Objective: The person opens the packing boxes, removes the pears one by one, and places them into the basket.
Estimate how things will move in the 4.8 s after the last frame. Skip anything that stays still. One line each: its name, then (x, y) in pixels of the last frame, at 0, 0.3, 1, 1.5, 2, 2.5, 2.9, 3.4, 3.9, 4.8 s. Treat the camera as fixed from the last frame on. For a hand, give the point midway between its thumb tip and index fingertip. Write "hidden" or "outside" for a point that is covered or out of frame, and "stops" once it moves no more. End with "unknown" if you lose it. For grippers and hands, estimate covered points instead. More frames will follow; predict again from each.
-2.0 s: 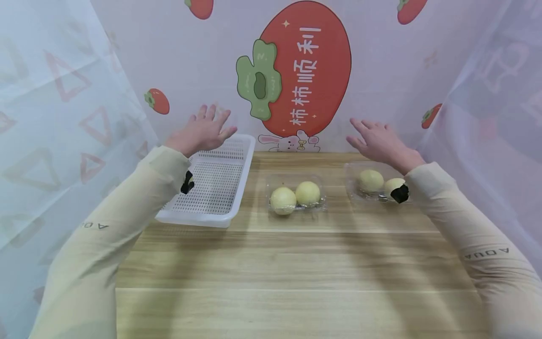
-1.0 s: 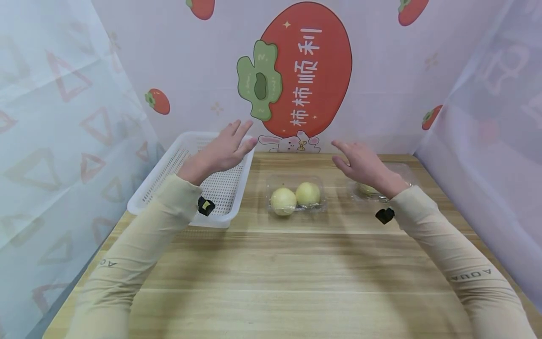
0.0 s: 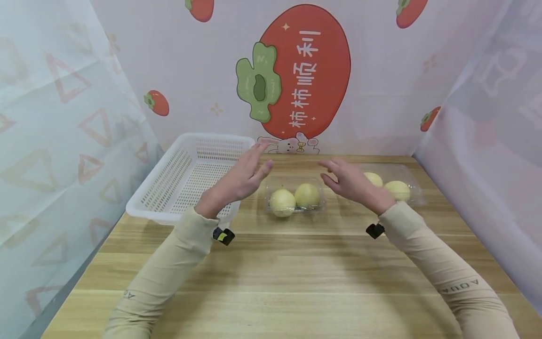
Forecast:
left hand: (271, 151) (272, 157) (275, 176) (272, 185) (271, 189) (270, 195) stops
right hand: (316, 170) (313, 178) (310, 197) (308, 202) (304, 208) (302, 211) stops

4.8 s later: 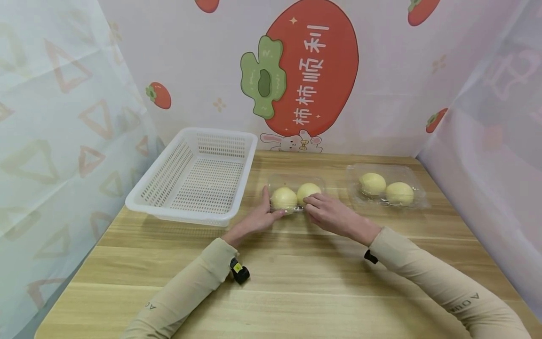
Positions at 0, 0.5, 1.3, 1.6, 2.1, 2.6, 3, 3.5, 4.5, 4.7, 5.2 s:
right hand: (305, 212) (306, 211) (309, 209) (310, 204) (317, 198) (312, 190) (311, 177) (311, 166) (312, 146) stops

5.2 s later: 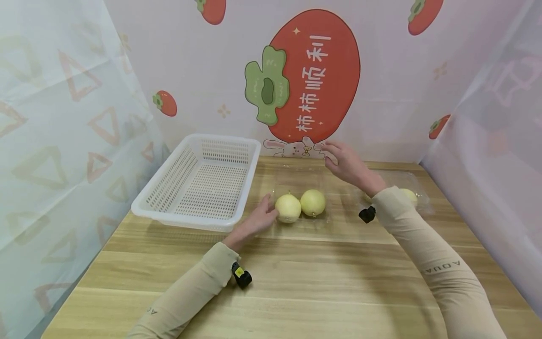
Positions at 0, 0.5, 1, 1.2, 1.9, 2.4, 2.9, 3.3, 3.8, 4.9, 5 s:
left hand: (270, 203) (268, 200) (272, 196) (274, 194) (265, 169) (236, 158) (210, 148) (183, 145) (164, 148) (154, 163) (154, 163)
right hand: (317, 153) (315, 159) (307, 165) (304, 170) (290, 184) (277, 192) (273, 196) (272, 197) (271, 202) stops

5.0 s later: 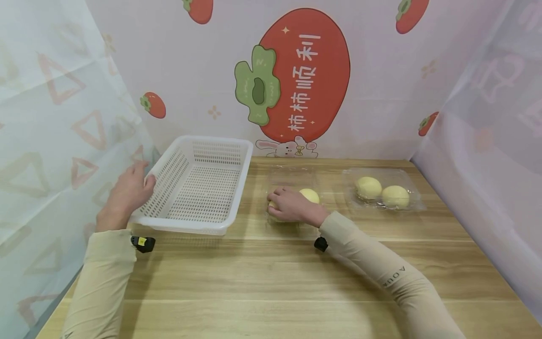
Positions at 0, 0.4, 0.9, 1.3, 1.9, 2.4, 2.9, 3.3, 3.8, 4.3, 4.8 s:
yellow pear: (280, 209) (280, 209) (280, 209) (281, 208) (280, 202) (272, 184) (254, 172) (240, 169) (225, 167) (210, 163) (201, 160)
right hand: (264, 205) (264, 206) (264, 205) (264, 206) (263, 196) (255, 180) (237, 169) (225, 165) (210, 163) (196, 158) (187, 154)

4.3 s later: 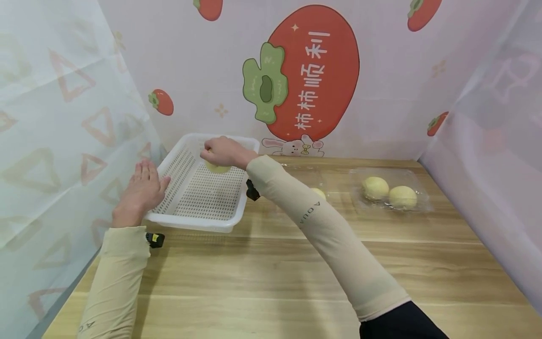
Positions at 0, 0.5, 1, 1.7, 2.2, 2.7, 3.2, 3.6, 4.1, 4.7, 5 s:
yellow pear: (218, 160) (209, 158) (206, 166) (206, 176) (200, 181) stops
right hand: (204, 155) (194, 152) (192, 160) (191, 171) (188, 170) (195, 150) (201, 137) (217, 140) (241, 142) (253, 152) (259, 157)

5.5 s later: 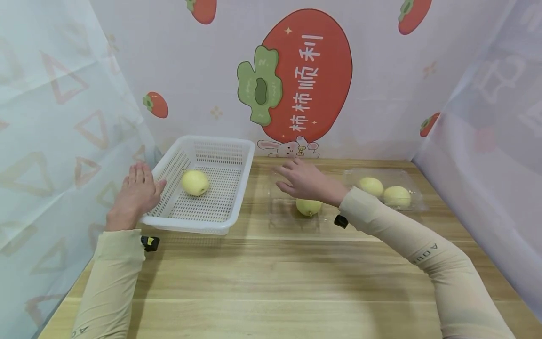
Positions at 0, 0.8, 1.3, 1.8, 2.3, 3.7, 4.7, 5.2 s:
yellow pear: (308, 203) (308, 203) (307, 204) (307, 203) (307, 204) (299, 192) (268, 164) (245, 160)
right hand: (271, 178) (286, 196) (289, 200) (290, 205) (290, 207) (285, 194) (253, 164) (229, 160)

